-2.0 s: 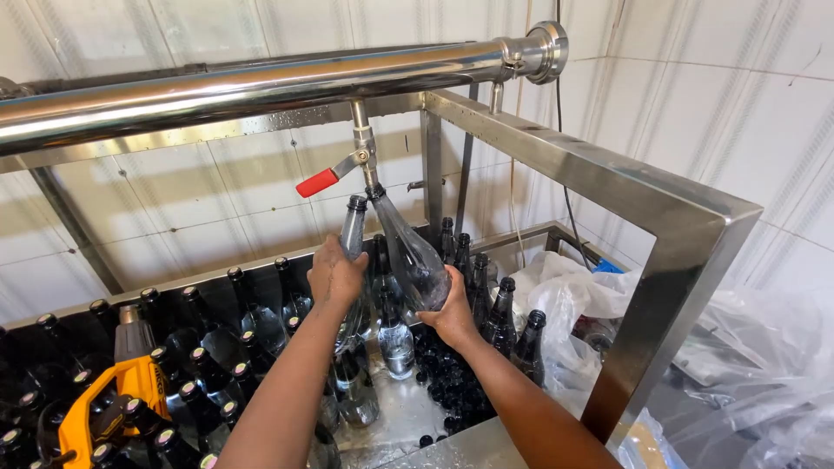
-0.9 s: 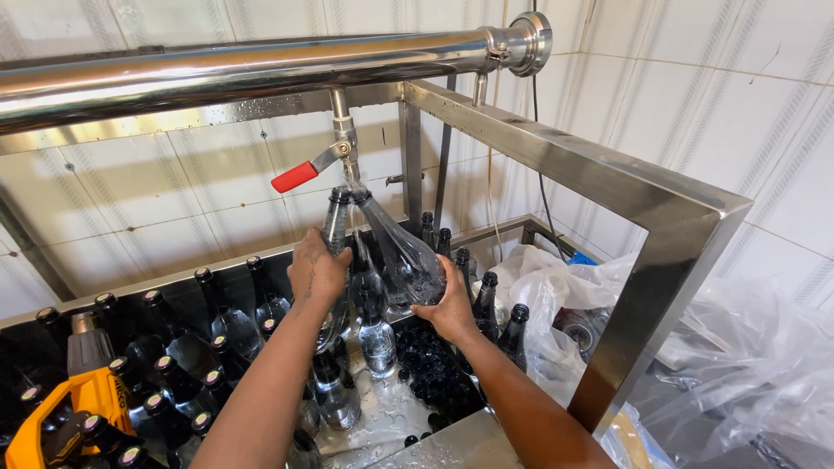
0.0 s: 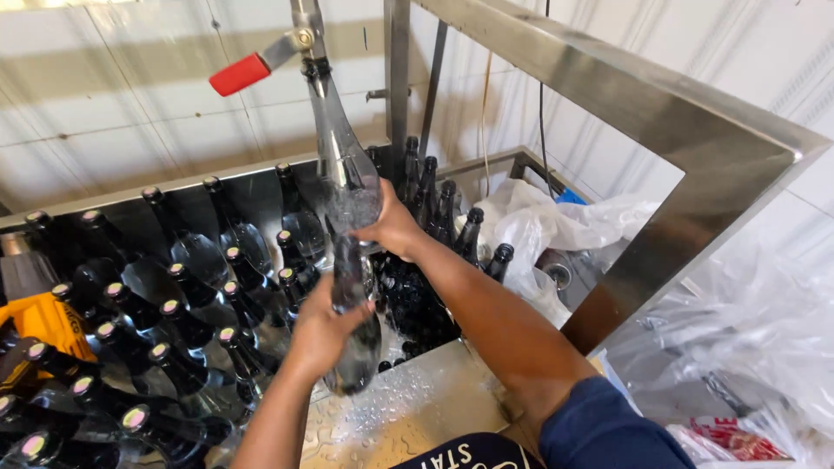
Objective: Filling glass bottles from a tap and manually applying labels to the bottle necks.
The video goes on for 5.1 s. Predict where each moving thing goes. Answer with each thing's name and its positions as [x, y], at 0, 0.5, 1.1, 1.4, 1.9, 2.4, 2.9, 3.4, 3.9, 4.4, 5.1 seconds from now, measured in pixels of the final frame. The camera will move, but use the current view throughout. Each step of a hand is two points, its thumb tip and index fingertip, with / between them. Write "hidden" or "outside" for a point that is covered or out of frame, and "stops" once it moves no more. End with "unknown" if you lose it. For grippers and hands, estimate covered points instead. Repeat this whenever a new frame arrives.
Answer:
clear bottle with dark neck: [351, 319] [461, 344] [471, 357] [489, 338] stops
clear bottle with dark neck: [343, 163] [338, 165] [332, 167] [338, 160] [341, 168] [373, 177] [381, 181] [342, 190] [325, 184] [282, 213] [299, 197]
clear bottle with dark neck: hidden hidden hidden hidden hidden hidden [628, 305] [556, 397] [379, 214] [356, 184] [370, 182]
left hand: [382, 308]/[364, 288] [477, 330]/[470, 308] [484, 339]/[455, 301] [334, 195]/[299, 183] [345, 152]/[300, 141] [347, 152]/[291, 144] [359, 151]/[295, 144] [354, 161]/[324, 160] [349, 165]/[322, 162] [306, 199]/[276, 189] [320, 187]/[289, 175]
right hand: [342, 234]/[364, 182] [338, 244]/[362, 188] [330, 247]/[356, 194] [326, 231]/[357, 187] [531, 343]/[578, 276] [554, 256]/[574, 267] [669, 324]/[658, 308] [552, 453]/[527, 340] [363, 272]/[411, 221] [347, 242]/[390, 194] [364, 241]/[407, 194]

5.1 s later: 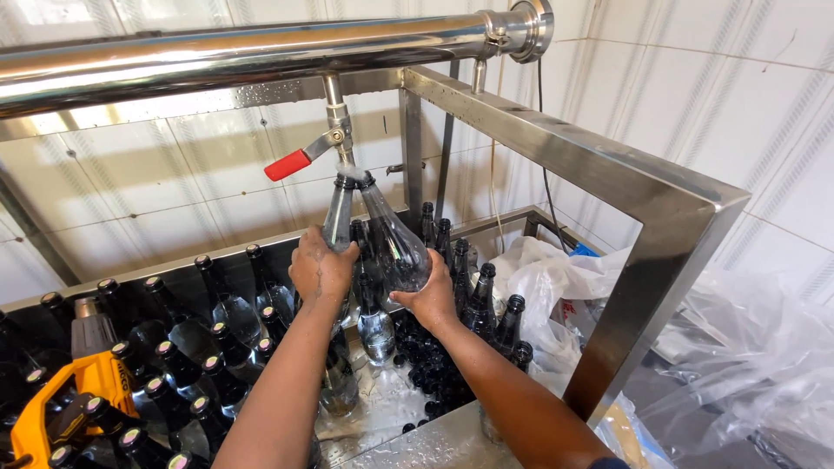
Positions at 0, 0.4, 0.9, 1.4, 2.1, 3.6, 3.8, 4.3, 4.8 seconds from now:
clear bottle with dark neck: [335, 254] [325, 257] [329, 253] [337, 317] [387, 369] [399, 373] stops
clear bottle with dark neck: [395, 241] [383, 243] [388, 242] [378, 247] [362, 234] [357, 247] [361, 250] [359, 245] [359, 239]
clear bottle with dark neck: hidden hidden hidden hidden hidden hidden hidden [649, 332] [620, 420]
left hand: [352, 247]/[325, 238] [339, 253]/[311, 244] [343, 251]/[316, 239] [352, 295]/[321, 289] [401, 361]/[371, 352] [373, 220]/[339, 225] [375, 225]/[351, 229] [382, 222]/[339, 223] [371, 211]/[346, 213]
right hand: [390, 294]/[428, 251] [379, 294]/[416, 250] [383, 293]/[420, 249] [368, 298]/[404, 252] [354, 288]/[379, 245] [581, 338]/[579, 343] [562, 345]/[561, 350] [710, 324]/[703, 317] [655, 333]/[641, 334]

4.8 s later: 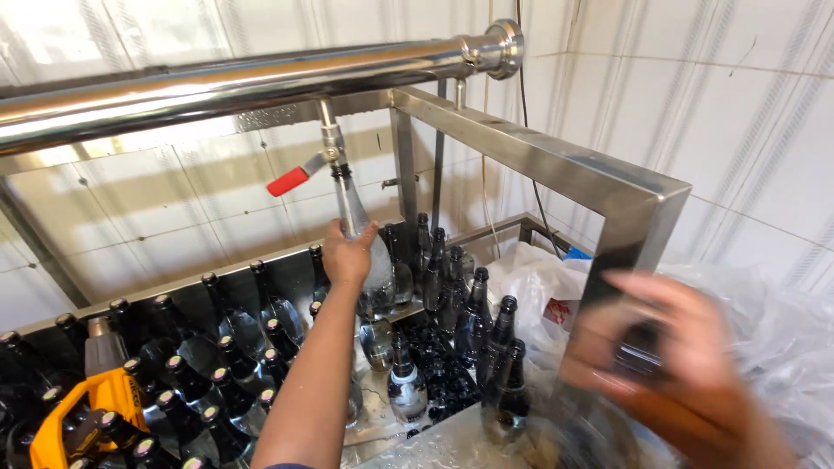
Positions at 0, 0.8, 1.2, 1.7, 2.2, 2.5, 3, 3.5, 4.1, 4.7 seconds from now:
clear bottle with dark neck: [364, 248] [350, 268] [332, 267] [340, 262] [330, 264] [338, 261] [352, 306] [442, 405] [465, 388] [465, 388]
clear bottle with dark neck: [612, 397] [413, 231] [393, 244] [406, 246] [393, 248] [401, 249] [379, 251] [360, 250] [365, 251] [363, 243]
left hand: [374, 221]/[350, 225] [367, 251]/[340, 253] [347, 257]/[319, 255] [356, 251]/[328, 249] [348, 254]/[316, 252] [353, 253]/[324, 249] [369, 294]/[336, 288] [464, 403]/[441, 378] [461, 372]/[437, 345] [376, 231]/[349, 234]
right hand: [639, 315]/[627, 317] [363, 208]/[368, 184] [344, 200]/[348, 186] [362, 205]/[366, 187] [350, 210]/[353, 188] [359, 208]/[364, 184] [333, 194]/[345, 175] [332, 183]/[335, 181] [333, 180]/[337, 178] [414, 245]/[421, 196]

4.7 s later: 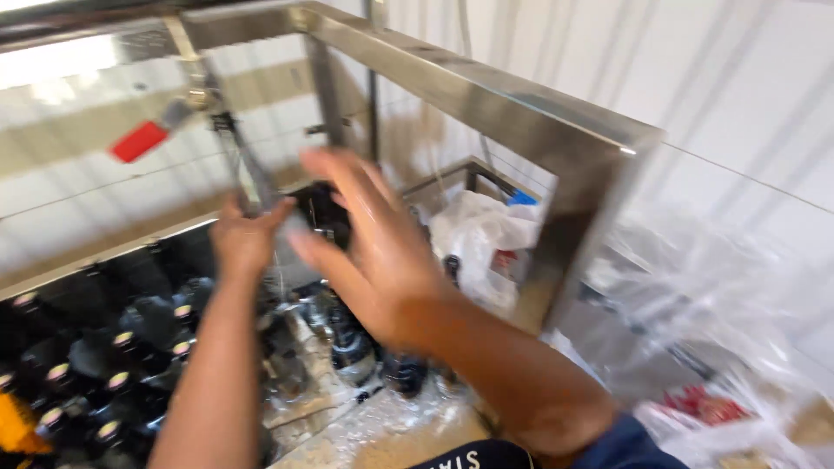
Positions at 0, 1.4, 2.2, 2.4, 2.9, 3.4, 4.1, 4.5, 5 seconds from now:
clear bottle with dark neck: [271, 215] [269, 223] [259, 223] [262, 235] [231, 253] [241, 239] [232, 241] [231, 249] [283, 381]
clear bottle with dark neck: hidden [605, 267] [341, 173] [349, 192] [312, 220] [323, 217] [320, 218] [308, 220] [266, 232]
left hand: [284, 200]/[253, 204] [290, 200]/[237, 204] [290, 200]/[253, 198] [289, 213]/[251, 211] [260, 238]/[218, 234] [269, 233]/[227, 226] [259, 239]/[214, 231] [259, 249]/[213, 240] [314, 369]/[271, 356]
right hand: [306, 235]/[313, 164] [639, 253]/[637, 250] [250, 145]/[270, 103] [276, 169]/[288, 137] [244, 179]/[263, 139] [267, 180]/[278, 152] [260, 187]/[272, 152] [246, 183]/[258, 136] [216, 150]/[224, 148]

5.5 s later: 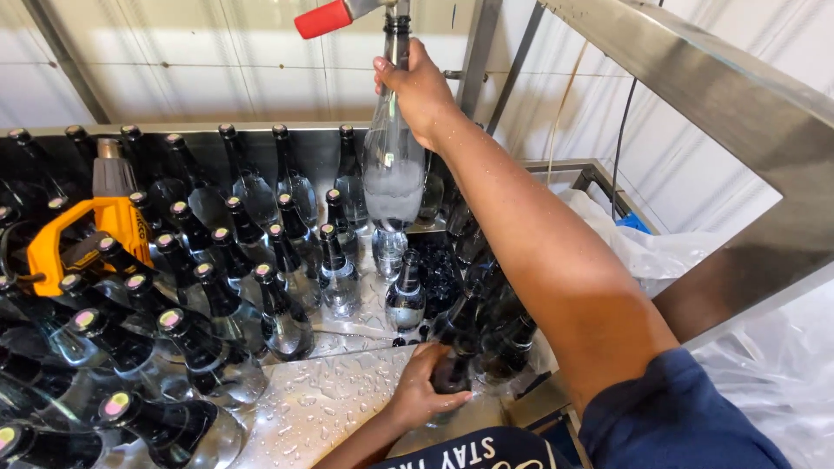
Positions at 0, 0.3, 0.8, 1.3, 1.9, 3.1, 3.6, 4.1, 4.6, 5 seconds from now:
clear bottle with dark neck: [451, 371] [474, 367] [458, 391] stops
clear bottle with dark neck: [394, 150] [390, 150] [392, 141] [401, 154] [399, 151] [397, 164] [394, 163] [395, 173] [393, 187] [391, 178]
red tap lever: [323, 20] [323, 20] [331, 18] [328, 8] [333, 8] [323, 5] [325, 9] [323, 7] outside [323, 1]
left hand: [471, 395]/[457, 356] [487, 407]/[464, 344] [362, 64]/outside [344, 31]/[353, 16] [352, 29]/[357, 14] [345, 22]/[354, 13] [348, 27]/[354, 13] [347, 31]/[353, 13] [336, 21]/[346, 8] [343, 27]/[350, 13]
right hand: [379, 59]/[383, 63] [377, 60]/[382, 64] [366, 65]/[379, 56] [375, 73]/[388, 57] [375, 75]/[391, 61] [366, 91]/[382, 81] [364, 88]/[381, 84] [370, 96]/[386, 91] [373, 112]/[388, 106] [374, 107]/[386, 104]

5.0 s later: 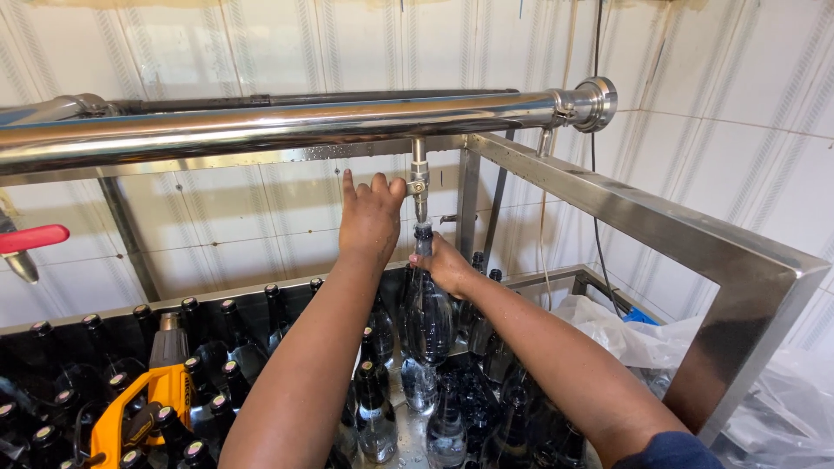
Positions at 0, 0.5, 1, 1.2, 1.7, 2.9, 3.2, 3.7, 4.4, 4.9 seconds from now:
clear bottle with dark neck: [426, 306] [425, 311] [413, 352] [402, 428] outside outside outside outside outside outside
left hand: [387, 205]/[393, 196] [386, 204]/[393, 197] [388, 254]/[356, 230] [410, 376]/[389, 352] [381, 453]/[370, 428] outside/[375, 462] outside/[382, 457] outside/[386, 466] outside/[398, 457] [411, 455]/[396, 441]
right hand: [406, 252]/[414, 248] [408, 256]/[417, 252] [402, 308]/[410, 299] [389, 381]/[382, 366] outside/[392, 468] [386, 416]/[379, 413] [362, 451]/[361, 446] [379, 446]/[377, 455] [375, 428]/[382, 411] [361, 424]/[394, 419]

